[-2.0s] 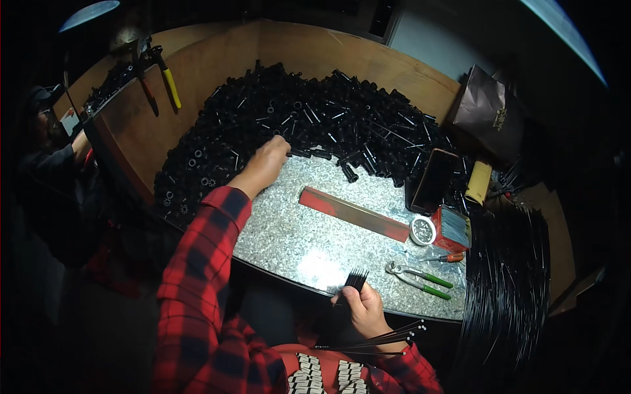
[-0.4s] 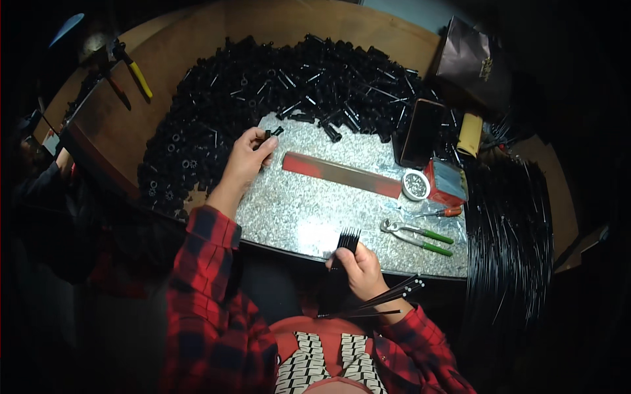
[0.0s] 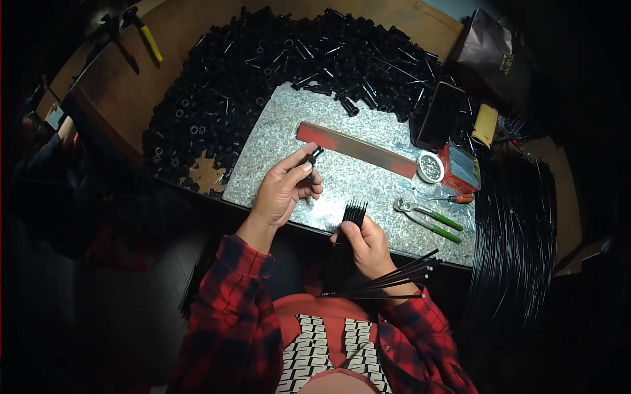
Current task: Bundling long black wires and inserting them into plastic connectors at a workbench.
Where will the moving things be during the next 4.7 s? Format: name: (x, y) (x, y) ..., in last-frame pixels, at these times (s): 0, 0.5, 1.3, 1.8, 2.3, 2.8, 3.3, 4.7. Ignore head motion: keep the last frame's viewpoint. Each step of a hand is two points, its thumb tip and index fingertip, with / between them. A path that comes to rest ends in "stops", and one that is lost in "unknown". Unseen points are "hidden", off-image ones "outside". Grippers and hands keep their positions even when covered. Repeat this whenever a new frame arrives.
bundle of long black wire ribs: (347, 236) (345, 238) (338, 241) (339, 238) (338, 238) (336, 237) (338, 235) (333, 246)
short black plastic connector: (314, 156) (321, 181) (334, 179) (325, 185) (330, 190) (332, 192) (334, 193) (328, 201)
long black plastic connector sleeve: (284, 133) (295, 173) (307, 174) (297, 177) (302, 179) (303, 181) (304, 206) (293, 217)
left hand: (307, 166)/(315, 150) (317, 183)/(318, 166) (330, 177)/(331, 162) (319, 183)/(323, 169) (325, 188)/(329, 173) (325, 193)/(335, 178) (329, 213)/(335, 194) (322, 214)/(331, 205)
right hand: (346, 222)/(340, 230) (341, 222)/(338, 229) (332, 229)/(329, 236) (337, 222)/(331, 232) (334, 221)/(329, 229) (333, 223)/(328, 226) (333, 222)/(328, 221) (327, 229)/(341, 242)

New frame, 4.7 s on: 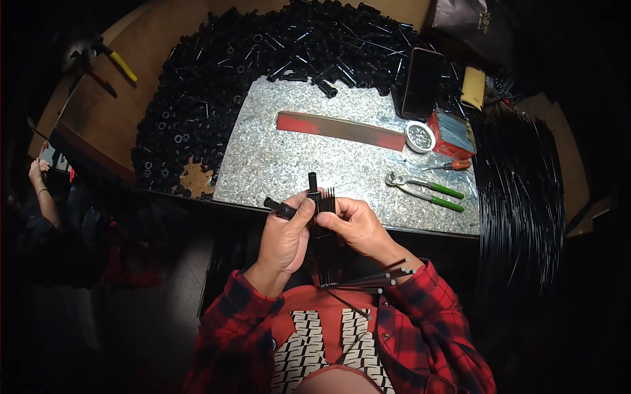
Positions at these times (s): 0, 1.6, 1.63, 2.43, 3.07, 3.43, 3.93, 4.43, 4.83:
short black plastic connector: (314, 187) (323, 193) (323, 192) (318, 192) (325, 189) (321, 186) (326, 184) (322, 185) (321, 187)
long black plastic connector sleeve: (280, 208) (285, 217) (282, 216) (302, 151) (323, 163) stops
left hand: (309, 200)/(318, 191) (311, 205)/(322, 191) (308, 203)/(317, 187) (300, 147)/(322, 150) (309, 198)/(332, 184) (311, 192)/(336, 183) (316, 194)/(345, 199) stops
right hand: (317, 215)/(334, 227) (325, 221)/(316, 225) (326, 220)/(316, 224) (320, 218)/(315, 225) (326, 211)/(321, 220) (350, 218)/(346, 217) (322, 165)/(320, 145) (326, 164)/(317, 132) (325, 166)/(311, 138)

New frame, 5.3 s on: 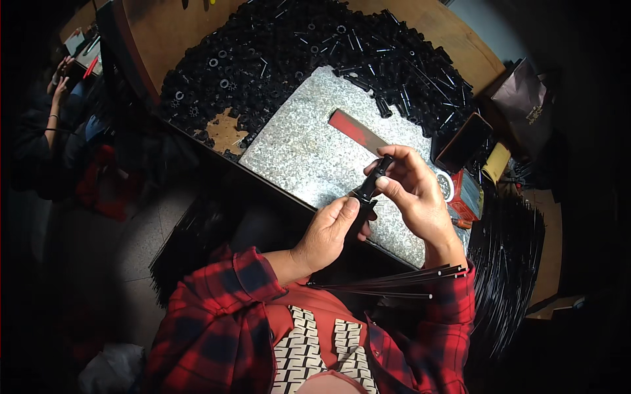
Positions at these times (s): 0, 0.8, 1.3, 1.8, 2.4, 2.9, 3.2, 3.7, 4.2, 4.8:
bundle of long black wire ribs: (351, 232) (348, 236) (338, 235) (334, 236) (334, 242) (335, 242) (335, 243) (332, 242) (329, 241) (327, 242)
short black plastic connector: (362, 195) (363, 199) (347, 194) (337, 191) (338, 195) (339, 195) (339, 196) (335, 195) (331, 195) (330, 193)
long black plastic connector sleeve: (376, 174) (373, 177) (357, 172) (343, 166) (343, 169) (345, 169) (345, 170) (339, 168) (334, 165) (333, 163)
left hand: (355, 199)/(371, 215) (352, 199)/(371, 207) (340, 195)/(361, 197) (328, 191)/(349, 187) (331, 194)/(354, 189) (333, 194)/(355, 189) (334, 197)/(352, 190) (330, 195)/(349, 188) (331, 194)/(351, 188) (325, 188)/(342, 182)
right hand: (379, 181)/(379, 151) (363, 213)/(372, 202) (351, 212)/(368, 203) (338, 213)/(333, 224) (345, 211)/(332, 223) (346, 210)/(336, 227) (346, 212)/(334, 227) (341, 212)/(330, 227) (338, 212)/(330, 228) (334, 211)/(329, 226)

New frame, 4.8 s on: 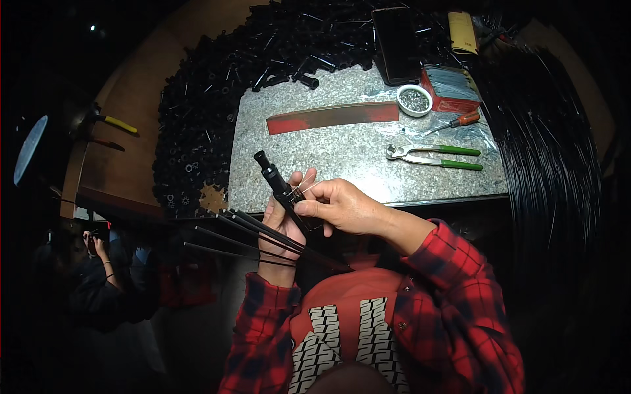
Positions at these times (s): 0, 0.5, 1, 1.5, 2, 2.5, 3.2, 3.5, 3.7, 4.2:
bundle of long black wire ribs: (312, 234) (309, 234) (300, 232) (299, 234) (295, 223) (256, 230) (248, 237) (249, 238) (251, 228) (246, 231)
short black plastic connector: (286, 195) (284, 199) (276, 199) (277, 201) (273, 186) (242, 206) (238, 221) (239, 219) (235, 211) (230, 218)
long black plastic connector sleeve: (270, 172) (266, 178) (259, 177) (260, 180) (255, 165) (225, 189) (216, 207) (219, 204) (215, 198) (207, 207)
left hand: (278, 194)/(294, 178) (277, 201)/(303, 175) (269, 209)/(286, 180) (270, 211)/(289, 184) (253, 197)/(278, 172) (243, 207)/(232, 198) (235, 227)/(229, 210) (235, 224)/(234, 197) (248, 209)/(220, 193) (244, 215)/(230, 206)
right hand: (297, 207)/(308, 219) (293, 208)/(308, 219) (288, 207)/(307, 219) (289, 212)/(302, 222) (282, 200)/(300, 210) (252, 218)/(266, 210) (251, 233)/(268, 224) (251, 234)/(270, 224) (249, 215)/(265, 212) (252, 225)/(263, 221)

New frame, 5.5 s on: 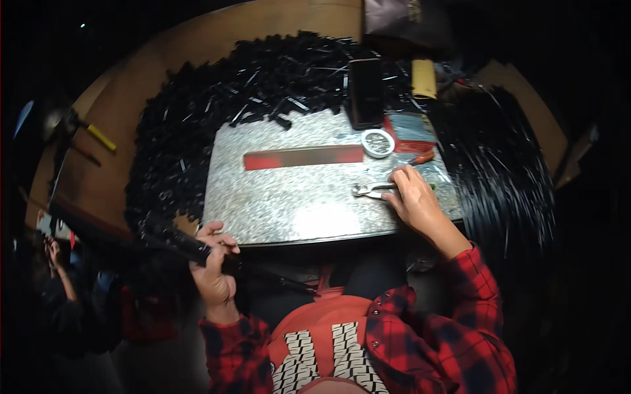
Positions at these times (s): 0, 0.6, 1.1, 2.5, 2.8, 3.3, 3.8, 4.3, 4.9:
bundle of long black wire ribs: (219, 260) (236, 256) (242, 266) (261, 259) (262, 261) (264, 260) stops
short black plastic connector: (200, 252) (230, 250) (238, 264) (262, 256) (262, 257) (263, 256) (264, 261) stops
long black plastic connector sleeve: (177, 240) (210, 240) (219, 259) (253, 248) (256, 248) (258, 246) (259, 251) stops
green-handled pincers: (390, 191) (373, 199) (361, 195) (320, 258) (328, 281) (327, 278) (324, 276) (329, 267) (335, 258)
left hand: (218, 243)/(215, 240) (252, 242)/(249, 242) (274, 269)/(250, 252) (297, 274)/(283, 246) (299, 279)/(285, 253) (290, 284)/(285, 250) (295, 290)/(281, 269) (305, 280)/(283, 267) (300, 291)/(274, 244)
right hand: (388, 193)/(396, 181) (393, 212)/(399, 203) (372, 235)/(383, 225) (347, 272)/(344, 250) (347, 296)/(350, 305) (348, 271)/(351, 291) (352, 282)/(340, 299) (340, 283)/(353, 279) (363, 256)/(376, 242)

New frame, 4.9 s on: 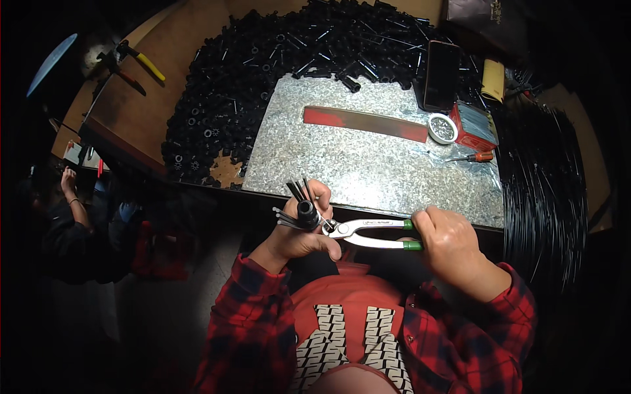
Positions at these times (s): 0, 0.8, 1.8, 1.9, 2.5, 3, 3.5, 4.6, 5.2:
bundle of long black wire ribs: (311, 221) (291, 203) (299, 209) (298, 209) (301, 224) (306, 224) (311, 216) stops
short black plastic connector: (311, 219) (295, 202) (299, 206) (298, 206) (303, 222) (307, 221) (312, 214) (312, 210) (308, 211)
long black plastic connector sleeve: (307, 211) (282, 194) (291, 196) (291, 196) (294, 213) (301, 213) (314, 204) (311, 194) (306, 196)
green-handled pincers: (380, 233) (374, 224) (380, 206) (380, 206) (372, 239) (371, 252) (373, 246) (372, 230) (399, 195)
left hand: (338, 259)/(320, 204) (286, 222)/(305, 199) (326, 236)/(310, 205) (327, 234)/(310, 204) (316, 255)/(311, 217) (324, 256)/(332, 214) (332, 253)/(339, 213) (339, 243)/(336, 202) (333, 231)/(327, 196)
right hand: (407, 238)/(424, 227) (390, 252)/(405, 231) (409, 203)/(419, 195) (408, 205)/(420, 200) (396, 264)/(415, 247) (391, 289)/(396, 250) (398, 276)/(406, 253) (390, 251)/(379, 232) (402, 213)/(411, 209)

